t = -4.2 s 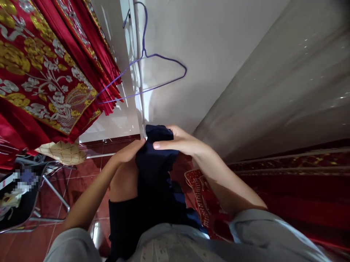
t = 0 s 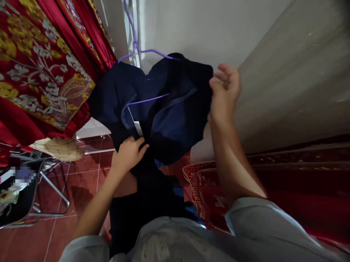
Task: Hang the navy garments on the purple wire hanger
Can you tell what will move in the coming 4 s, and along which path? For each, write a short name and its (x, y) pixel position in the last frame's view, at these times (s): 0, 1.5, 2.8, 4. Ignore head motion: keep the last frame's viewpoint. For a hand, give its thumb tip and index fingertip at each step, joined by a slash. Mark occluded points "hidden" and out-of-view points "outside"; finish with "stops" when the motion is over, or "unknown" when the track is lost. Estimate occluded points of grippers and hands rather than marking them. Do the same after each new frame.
navy zip-back dress: (153, 131) (143, 122) (143, 116) (145, 135)
left hand: (145, 144)/(143, 144) (150, 150)/(148, 155) (84, 100)/(88, 108) (114, 130)/(109, 135)
right hand: (213, 78)/(218, 68) (150, 86)/(147, 92) (137, 128)/(134, 131) (149, 90)/(149, 92)

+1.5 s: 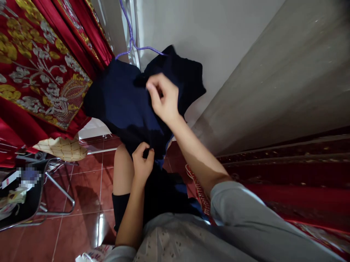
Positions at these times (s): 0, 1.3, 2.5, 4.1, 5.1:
navy zip-back dress: (143, 120) (144, 114) (147, 133) (156, 117) (127, 170)
purple wire hanger: (133, 49) (133, 49) (133, 49) (133, 49) (133, 25)
left hand: (151, 148)/(150, 153) (85, 100)/(89, 109) (116, 129)/(111, 134) (94, 69)/(93, 70) unknown
right hand: (149, 84)/(146, 90) (138, 126)/(135, 129) (148, 87)/(149, 90) (202, 48)/(176, 75) (146, 116)/(143, 97)

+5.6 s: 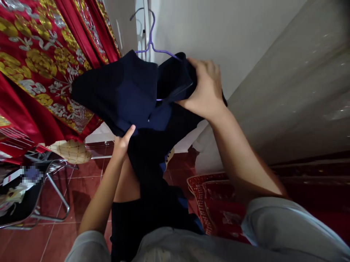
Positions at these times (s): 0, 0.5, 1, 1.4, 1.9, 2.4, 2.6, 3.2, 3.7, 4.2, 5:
navy zip-back dress: (147, 124) (144, 130) (150, 130) (150, 131) (151, 126) (161, 131) (160, 134) (151, 134) (154, 133) (155, 157) (155, 145)
purple wire hanger: (151, 49) (160, 71) stops
left hand: (133, 129)/(126, 120) (138, 143)/(136, 140) (134, 146)/(127, 142) (155, 155)/(156, 149) (158, 154)/(159, 153) (159, 117)/(159, 109) (164, 97)/(159, 101) (152, 94)/(148, 97) (119, 135)/(123, 141) (144, 129)/(153, 127) (116, 131)/(114, 136)
right hand: (176, 98)/(190, 62) (150, 149)/(150, 148) (161, 149)/(160, 158) (161, 152)/(160, 161) (167, 107)/(164, 118) (168, 90)/(168, 108) (161, 101)/(161, 114) (158, 114)/(159, 124) (163, 146)/(162, 155) (151, 136)/(151, 141) (179, 104)/(187, 109)

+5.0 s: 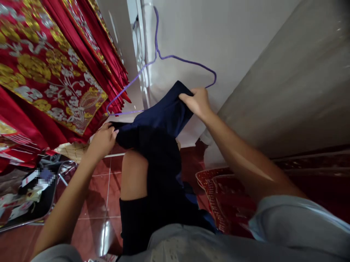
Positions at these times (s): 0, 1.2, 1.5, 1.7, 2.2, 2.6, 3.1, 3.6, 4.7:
navy zip-back dress: (159, 142) (175, 120) (171, 120) (179, 120) (153, 128) (144, 156) (153, 115) (163, 126) (154, 126)
purple wire hanger: (159, 65) (159, 65) (159, 65) (159, 65) (119, 66) (110, 120) (133, 21) (144, 66) (144, 66)
left hand: (118, 131)/(117, 136) (127, 76)/(126, 77) (123, 91)/(120, 95) (137, 80)/(140, 73) (126, 79)/(134, 87) (113, 127)/(112, 136) (128, 123)/(131, 110) (155, 145)/(152, 143) (157, 153)/(158, 153)

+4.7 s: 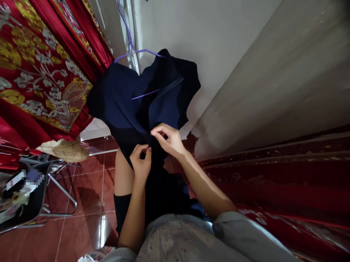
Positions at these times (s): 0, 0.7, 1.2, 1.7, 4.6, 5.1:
navy zip-back dress: (145, 120) (149, 126) (137, 123) (155, 114) (159, 103) (147, 174)
purple wire hanger: (131, 52) (131, 52) (131, 52) (131, 52) (99, 40) (100, 110)
left hand: (149, 147)/(150, 147) (135, 89)/(135, 80) unknown
right hand: (154, 131)/(152, 134) (140, 70)/(141, 76) (140, 112)/(138, 115) (134, 131)/(132, 122) outside/(216, 26) (144, 126)/(136, 93)

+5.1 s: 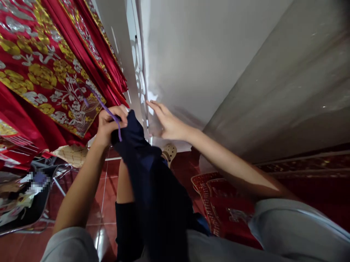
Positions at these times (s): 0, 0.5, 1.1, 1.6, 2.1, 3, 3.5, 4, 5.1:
navy zip-back dress: (150, 178) (147, 133) (143, 129) (143, 130) (147, 130) (147, 129) (153, 133) (142, 128) (154, 140)
purple wire hanger: (116, 122) (155, 69) (147, 75) stops
right hand: (149, 136)/(144, 107) (176, 109)/(183, 84) (154, 132)/(162, 123) (155, 149)/(160, 160) (157, 150)/(155, 160) (155, 74)/(151, 91) (147, 89)/(148, 109) (150, 137)/(152, 147) (156, 103)/(161, 109)

